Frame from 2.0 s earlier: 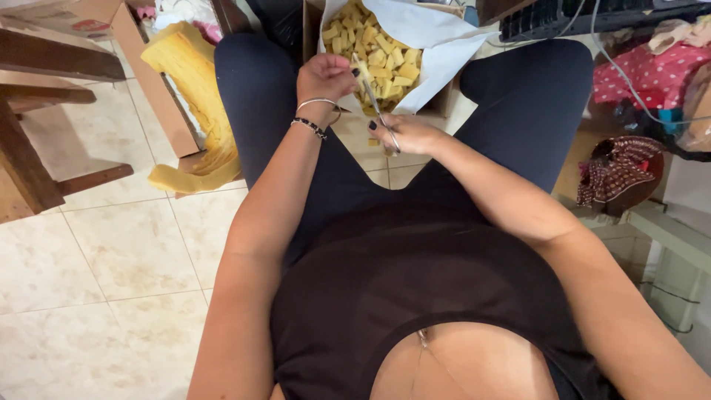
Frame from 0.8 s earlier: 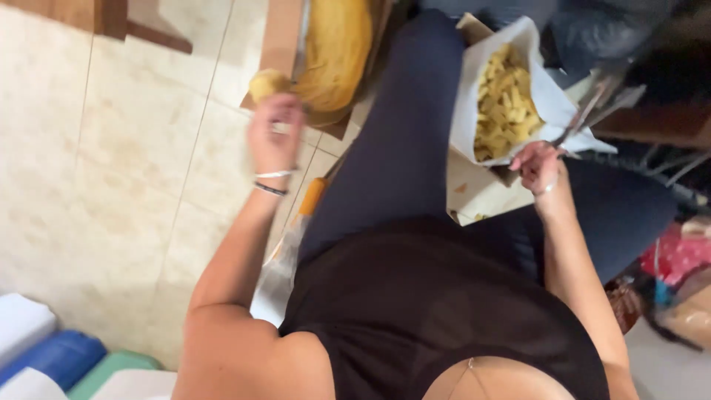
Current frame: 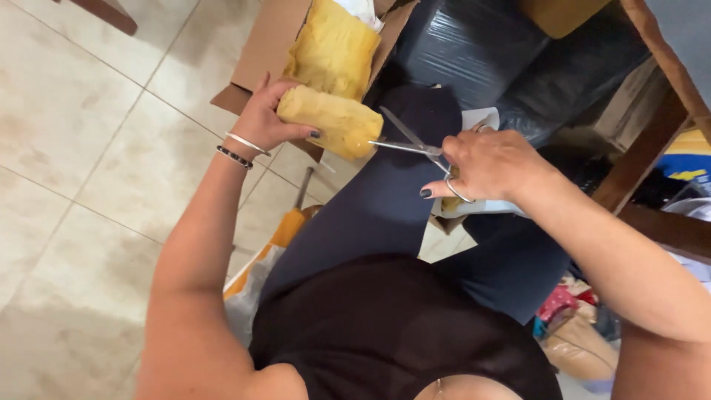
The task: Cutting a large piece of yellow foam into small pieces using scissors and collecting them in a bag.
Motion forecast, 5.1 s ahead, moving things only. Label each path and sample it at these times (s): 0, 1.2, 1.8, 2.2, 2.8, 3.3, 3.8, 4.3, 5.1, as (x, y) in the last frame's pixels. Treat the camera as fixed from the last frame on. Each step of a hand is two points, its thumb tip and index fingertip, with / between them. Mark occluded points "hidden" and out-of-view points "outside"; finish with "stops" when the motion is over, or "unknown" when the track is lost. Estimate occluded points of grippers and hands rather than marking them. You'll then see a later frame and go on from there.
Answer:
metal scissors: (428, 150) (425, 171) (434, 171) (423, 158) (413, 152) (382, 138) (367, 128) (463, 134) (476, 199)
large yellow foam sheet: (331, 89) (352, 117) (347, 117) (345, 119) (334, 111) (313, 142) (307, 121) (312, 109) (312, 109)
yellow foam strip: hidden hidden hidden (392, 134) (382, 132) (362, 116) (342, 34) (262, 75) (468, 159)
left hand: (316, 132)/(306, 92) (356, 157)/(350, 126) (350, 154)/(338, 132) (361, 150)/(352, 142) (360, 152)/(343, 140) (348, 111)/(338, 125) (322, 54)/(321, 52) (269, 90)/(282, 97) (458, 156)/(462, 150)
right hand: (425, 191)/(459, 165) (426, 209)/(451, 169) (427, 197)/(460, 182) (414, 192)/(459, 161) (405, 183)/(445, 152) (376, 162)/(414, 136) (373, 155)/(412, 143) (447, 167)/(465, 160) (469, 204)/(454, 220)

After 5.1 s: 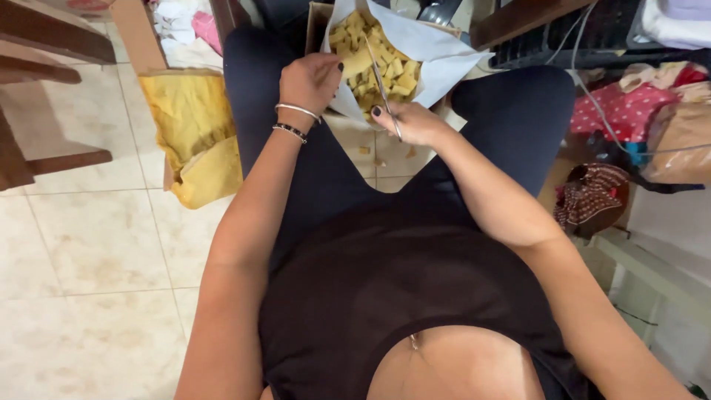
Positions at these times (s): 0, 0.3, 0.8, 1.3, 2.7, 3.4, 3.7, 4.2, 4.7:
metal scissors: (384, 98) (379, 91) (379, 97) (381, 95) (372, 105) (373, 105) (376, 100) stops
left hand: (338, 71)/(341, 61) (331, 69)/(332, 55) (335, 65)/(335, 51) (335, 65)/(336, 52) (347, 67)/(347, 57) (351, 79)/(343, 58) (352, 73)/(342, 54) (356, 75)/(354, 62) (348, 74)/(344, 54)
right hand: (372, 111)/(387, 132) (369, 104)/(389, 129) (371, 111)/(379, 131) (374, 108)/(389, 137) (367, 116)/(373, 134) (366, 119)/(376, 140) (369, 114)/(385, 138) (366, 117)/(373, 133) (372, 111)/(374, 134)

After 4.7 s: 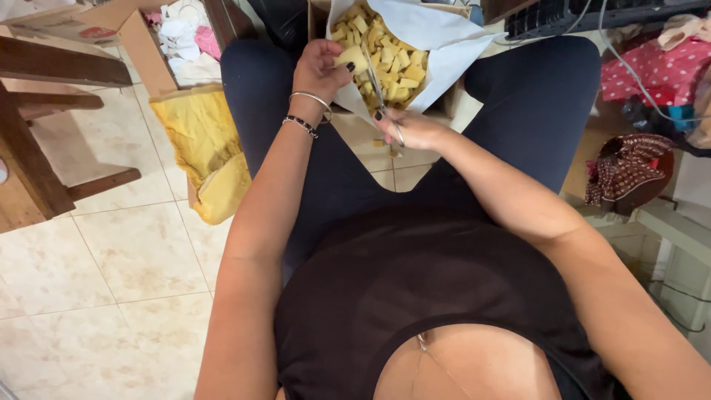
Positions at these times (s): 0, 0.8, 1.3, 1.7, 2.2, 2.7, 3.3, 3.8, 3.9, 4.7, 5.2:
metal scissors: (379, 98) (374, 105) (398, 79) (449, 46) (524, 33) (608, 68) (581, 106) (616, 104) (620, 106) (619, 104) (582, 159)
white bag of foam pieces: (398, 58) (398, 58) (398, 58) (386, 54) (397, 55) (421, 64) (422, 76) (429, 59) (428, 66) (430, 51) (433, 100)
left hand: (347, 74)/(341, 55) (354, 68)/(351, 63) (353, 54)/(347, 42) (330, 92)/(331, 82) (303, 63)/(292, 78) (295, 94)/(272, 91) (456, 119)/(463, 69) (489, 105)/(495, 66) (475, 103)/(481, 66) (405, 57)/(438, 38) (404, 173)/(398, 172)
right hand: (374, 112)/(381, 132) (368, 123)/(376, 135) (395, 95)/(400, 120) (463, 59)/(464, 36) (536, 30)/(542, 30) (583, 72)/(591, 63) (548, 106)/(558, 99) (570, 105)/(580, 97) (572, 103)/(583, 95) (570, 110)/(580, 101) (572, 172)/(564, 153)

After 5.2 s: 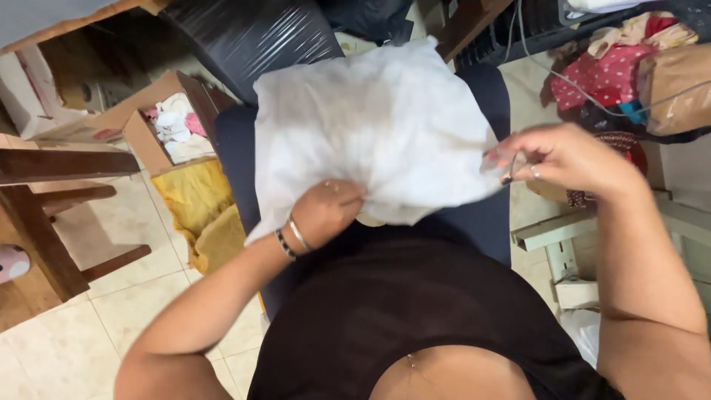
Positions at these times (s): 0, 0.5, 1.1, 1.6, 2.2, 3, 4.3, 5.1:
metal scissors: (511, 161) (313, 108) (490, 47) (444, 33) (441, 43) (440, 68) (342, 94) (390, 100)
white bag of foam pieces: (372, 136) (357, 162) (346, 92) (340, 86) (347, 89) (345, 103) (337, 100) (347, 130)
left hand: (364, 201)/(360, 202) (361, 232)/(352, 243) (332, 94)/(335, 89) (322, 98)/(323, 100) (327, 105)/(328, 114) (336, 110)/(327, 112) (348, 142)/(341, 144) (373, 93)/(382, 88)
right hand: (507, 173)/(495, 159) (315, 127)/(317, 103) (466, 67)/(473, 53) (451, 43)/(449, 38) (437, 53)/(442, 51) (434, 70)/(445, 67) (362, 103)/(363, 89) (386, 91)/(389, 97)

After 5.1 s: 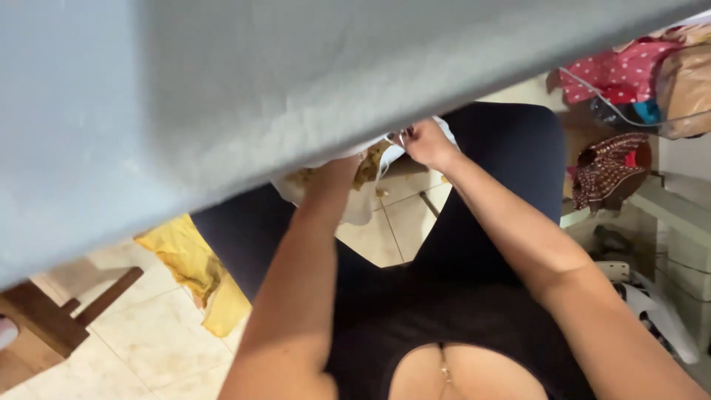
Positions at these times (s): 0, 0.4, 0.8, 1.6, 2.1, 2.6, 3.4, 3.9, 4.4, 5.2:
metal scissors: (402, 136) (394, 102) (313, 129) (401, 115) (413, 148) (444, 107) (360, 237) (309, 278) (295, 292) (308, 265)
large yellow foam sheet: (194, 267) (194, 267) (194, 267) (194, 267) (194, 267) (194, 267) (228, 269) (222, 276) (222, 283) (237, 269)
white bag of foam pieces: (355, 172) (347, 148) (363, 138) (353, 142) (349, 168) (358, 141) (303, 205) stops
left hand: (381, 124)/(388, 112) (368, 146)/(375, 136) (337, 165)/(341, 141) (371, 149)/(354, 138) (414, 165)/(414, 157) (398, 162)/(392, 150) (262, 324)/(218, 297) (233, 329)/(209, 324) (231, 349)/(210, 343) (232, 333)/(215, 320)
right hand: (398, 126)/(402, 132) (392, 112)/(398, 109) (320, 128)/(326, 130) (402, 152)/(418, 136) (427, 165)/(434, 161) (464, 116)/(457, 111) (369, 265)/(369, 257) (335, 306)/(335, 266) (324, 320)/(303, 269) (338, 286)/(337, 255)

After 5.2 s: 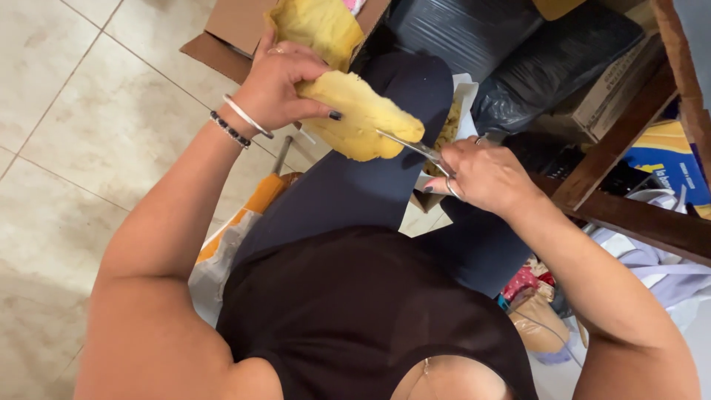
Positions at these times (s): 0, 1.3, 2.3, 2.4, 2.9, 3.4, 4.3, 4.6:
metal scissors: (425, 152) (411, 141) (403, 132) (402, 131) (390, 125) (396, 117) (477, 209) (460, 183)
large yellow foam sheet: (339, 89) (340, 89) (337, 88) (340, 102) (328, 115) (333, 94) (305, 72) (305, 72)
yellow foam strip: hidden (380, 104) (391, 99) (391, 98) (393, 100) outside (422, 110) (459, 138)
left hand: (337, 116)/(334, 91) (346, 112)/(338, 89) (354, 120)/(361, 65) (362, 123)/(360, 85) (371, 93)/(344, 103) outside/(341, 4) (392, 119)/(398, 96) (442, 142)/(445, 121)
right hand: (428, 187)/(457, 170) (403, 171)/(442, 157) (395, 156)/(439, 150) (394, 156)/(440, 150) (381, 158)/(421, 138) (391, 149)/(431, 140) (467, 218)/(450, 220) (451, 193)/(434, 211)

